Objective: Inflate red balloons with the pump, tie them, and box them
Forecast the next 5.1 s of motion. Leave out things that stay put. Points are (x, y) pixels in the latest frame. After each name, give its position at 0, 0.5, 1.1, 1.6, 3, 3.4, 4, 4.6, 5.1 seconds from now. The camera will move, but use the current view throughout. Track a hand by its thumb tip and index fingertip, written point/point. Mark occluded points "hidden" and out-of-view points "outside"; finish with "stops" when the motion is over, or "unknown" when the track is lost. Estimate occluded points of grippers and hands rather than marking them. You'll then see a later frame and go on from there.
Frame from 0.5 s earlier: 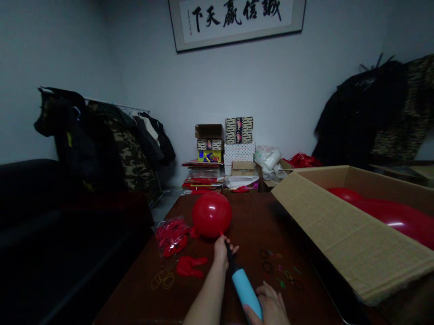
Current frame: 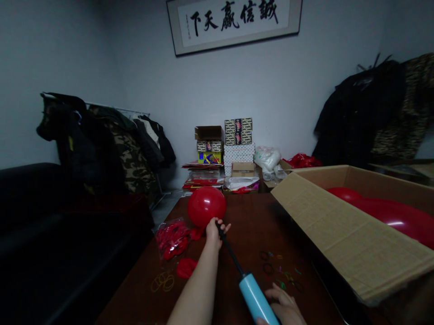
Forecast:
inflated red balloon: (206, 208) (215, 203) (214, 204) (193, 208) (188, 208) (194, 209) (231, 200) (201, 196) (202, 203)
light blue hand pump: (257, 301) (254, 278) (257, 299) (256, 298) (261, 301) (263, 293) (250, 274) (254, 293) (254, 289)
left hand: (217, 218)/(217, 220) (230, 226)/(231, 230) (219, 216)/(220, 222) (217, 215)/(217, 219) (217, 213)/(216, 217) (219, 213)/(219, 218) (231, 219)/(232, 226) (214, 206)/(214, 212) (220, 216)/(221, 222)

